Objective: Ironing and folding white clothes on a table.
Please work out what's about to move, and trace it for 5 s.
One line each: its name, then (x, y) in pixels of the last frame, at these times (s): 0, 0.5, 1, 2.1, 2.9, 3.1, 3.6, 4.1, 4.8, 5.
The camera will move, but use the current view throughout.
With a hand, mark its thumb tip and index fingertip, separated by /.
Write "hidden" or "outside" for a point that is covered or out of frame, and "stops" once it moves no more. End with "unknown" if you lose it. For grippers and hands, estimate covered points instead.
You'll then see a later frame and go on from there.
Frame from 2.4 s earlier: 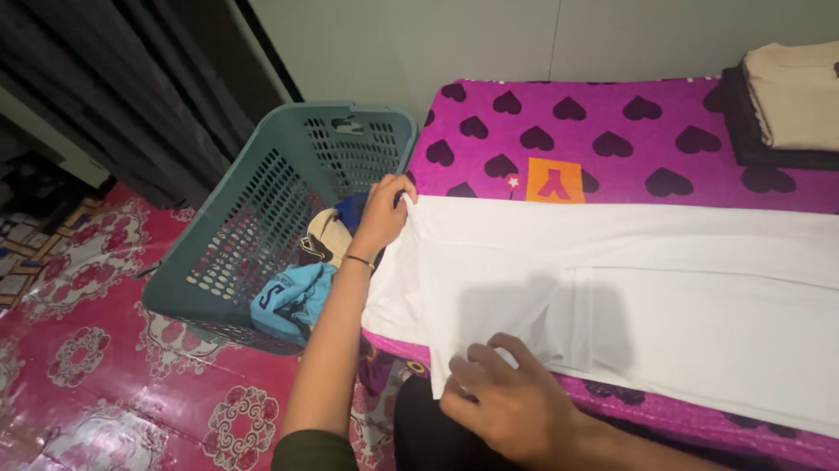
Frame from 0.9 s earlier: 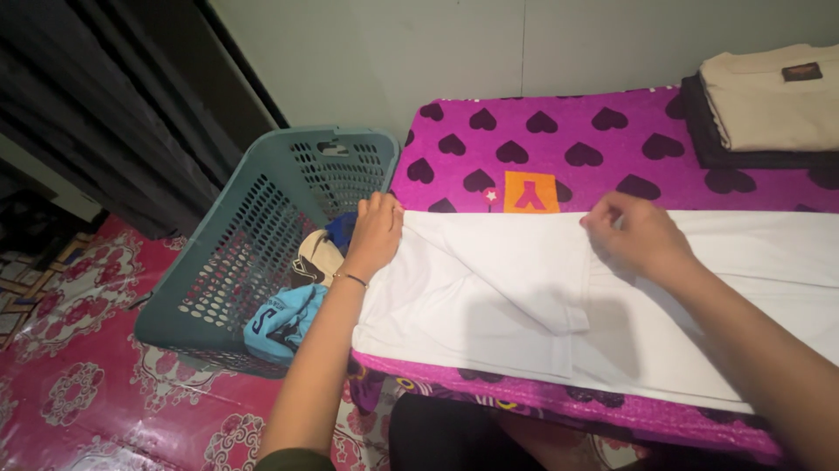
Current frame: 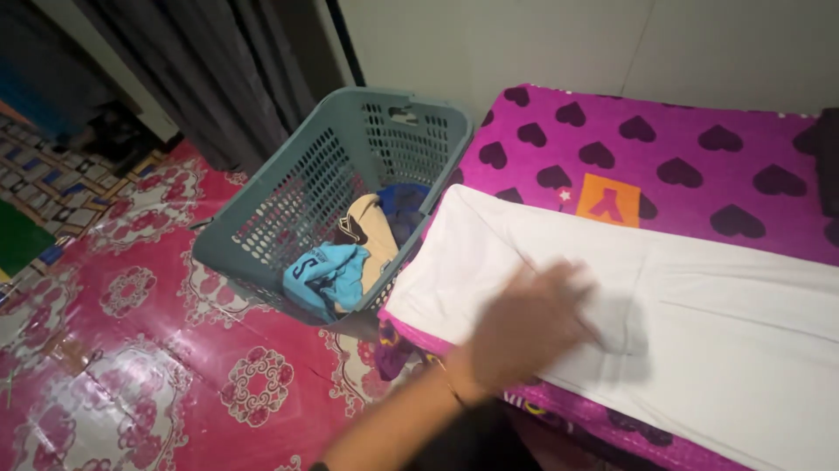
metal clothes iron: hidden hidden hidden (558, 267) (562, 264) (577, 278) (577, 273) (575, 302) (584, 312) (566, 277)
left hand: (591, 323)/(590, 283) (644, 403)/(635, 346) (623, 395)/(631, 372) (606, 404)/(610, 367) (598, 402)/(606, 369) (599, 404)/(609, 375) (599, 406)/(608, 377) (592, 406)/(604, 387) (600, 418)/(613, 398) (600, 412)/(606, 401)

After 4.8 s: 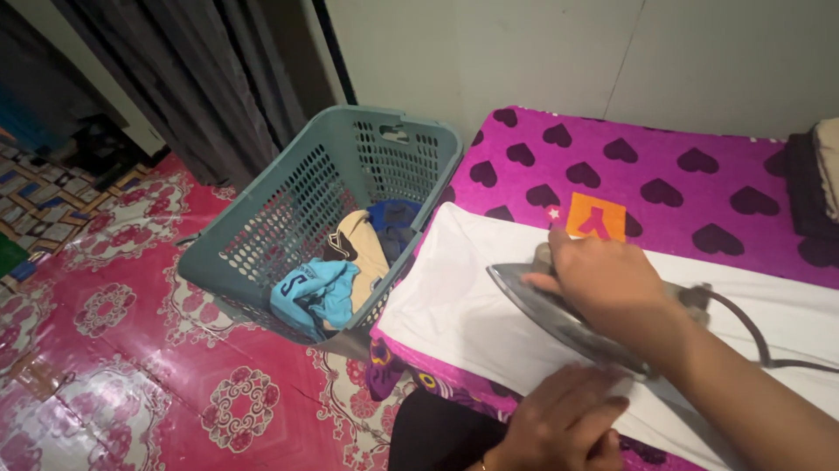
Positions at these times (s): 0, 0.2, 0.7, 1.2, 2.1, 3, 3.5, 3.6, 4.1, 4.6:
metal clothes iron: (583, 319) (563, 285) (547, 267) (564, 286) (569, 275) (643, 333) (694, 355) (694, 350) (723, 370) (748, 381)
left hand: (605, 425)/(618, 404) (607, 420)/(612, 408) (613, 420)/(619, 399) (608, 421)/(609, 406) (599, 422)/(600, 415) (592, 431)/(594, 416) (595, 440)/(601, 423) (596, 441)/(602, 423) (595, 438)/(601, 417) (599, 442)/(607, 422)
right hand: (528, 280)/(564, 223) (510, 248)/(548, 225) (490, 236)/(528, 210) (506, 251)/(545, 217) (515, 245)/(551, 209) (585, 281)/(641, 257) (635, 293)/(697, 280) (641, 289)/(703, 278) (667, 303)/(733, 291) (692, 310)/(753, 293)

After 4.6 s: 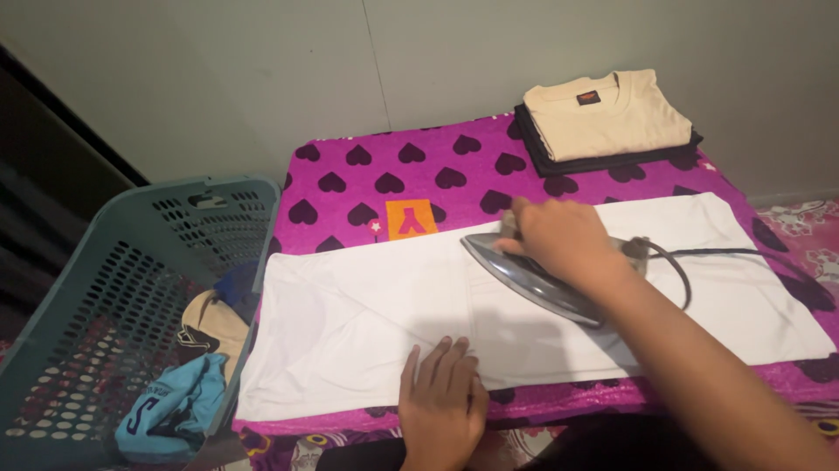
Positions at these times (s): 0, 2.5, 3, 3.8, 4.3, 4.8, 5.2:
metal clothes iron: (547, 277) hidden hidden outside (767, 278) (765, 285) (740, 256)
left hand: (475, 381)/(473, 362) (728, 253)/(733, 245) (744, 244)/(734, 242) (706, 252)/(705, 231) (558, 296)/(574, 295) (560, 291)/(553, 299) (511, 227)/(497, 232)

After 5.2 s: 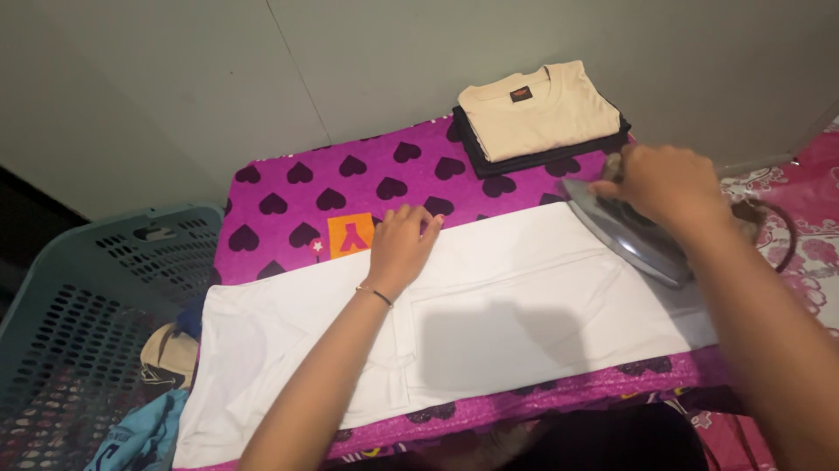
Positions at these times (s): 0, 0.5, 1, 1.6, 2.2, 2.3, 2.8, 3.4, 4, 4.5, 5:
metal clothes iron: (642, 230) (613, 245) (596, 264) (575, 277) (546, 273) (532, 259) (516, 260) (501, 262) (491, 274) (499, 283) (546, 259)
left hand: (440, 221)/(430, 227) (445, 225)/(427, 224) (510, 308)/(512, 281) (519, 349)/(501, 298) (507, 344)/(486, 312) (504, 341)/(481, 313) (495, 336)/(476, 318) (418, 324)/(408, 297) (429, 335)/(420, 311) (418, 383)/(420, 349) (437, 397)/(441, 365)
right hand: (596, 191)/(637, 181) (565, 208)/(603, 197) (544, 230)/(583, 205) (529, 262)/(552, 216) (495, 269)/(516, 230) (481, 255)/(503, 215) (468, 257)/(486, 219) (453, 260)/(471, 222) (439, 265)/(464, 228) (450, 260)/(475, 232) (498, 225)/(544, 206)

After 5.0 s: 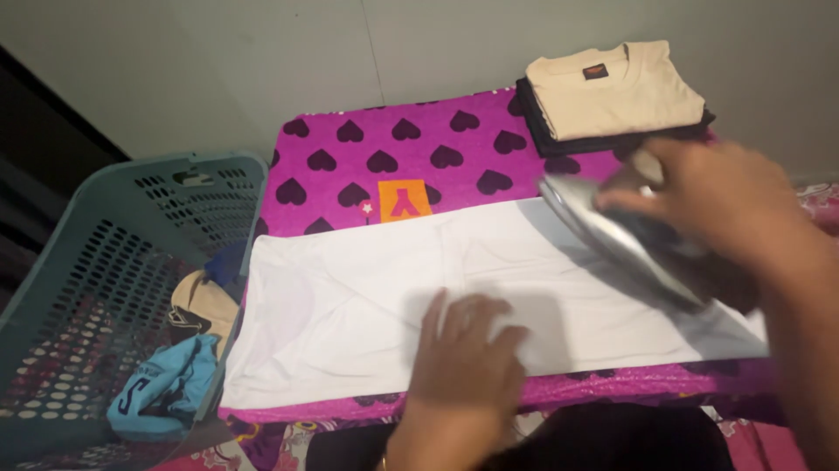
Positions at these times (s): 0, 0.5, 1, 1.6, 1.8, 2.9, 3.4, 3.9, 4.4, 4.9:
white T-shirt: (505, 285) (505, 285) (505, 285) (505, 285) (505, 285) (505, 285) (505, 285) (538, 294) (533, 280) (533, 280)
metal clothes iron: (642, 242) (619, 273) (639, 273) (678, 264) (679, 257) (764, 252) outside outside outside (756, 252)
left hand: (518, 369)/(526, 338) (508, 317)/(511, 288) (524, 311)/(517, 272) (524, 315)/(519, 276) (523, 313)/(518, 276) (523, 317)/(518, 277) (539, 309)/(537, 280) (678, 222)/(681, 221) (692, 257)/(697, 239) (590, 241)/(593, 236)
right hand: (595, 200)/(644, 187) (569, 232)/(612, 210) (591, 231)/(635, 211) (636, 219)/(678, 207) (635, 211)/(661, 205) (733, 195)/(780, 204) (814, 268)/outside outside outside (718, 199)/(751, 195)

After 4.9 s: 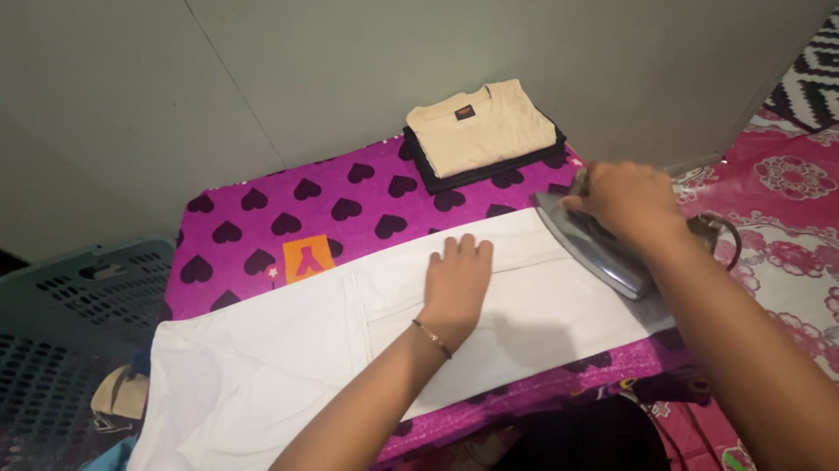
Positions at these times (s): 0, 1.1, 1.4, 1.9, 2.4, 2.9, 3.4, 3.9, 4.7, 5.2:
metal clothes iron: (611, 243) (602, 252) (610, 287) (591, 289) (547, 262) (509, 261) (487, 274) (529, 293) (572, 119) (577, 114)
left hand: (474, 264)/(477, 258) (429, 225)/(422, 231) (437, 227)/(424, 228) (432, 232)/(423, 224) (433, 257)/(432, 248) (452, 347)/(434, 307) (453, 345)/(433, 319) (452, 346)/(432, 321) (452, 353)/(432, 322) (449, 353)/(430, 321)
right hand: (569, 205)/(596, 196) (559, 212)/(583, 206) (563, 247)/(610, 232) (536, 251)/(568, 232) (497, 235)/(527, 218) (460, 242)/(485, 215) (438, 256)/(464, 230) (483, 278)/(499, 255) (624, 83)/(620, 103) (645, 115)/(640, 114)

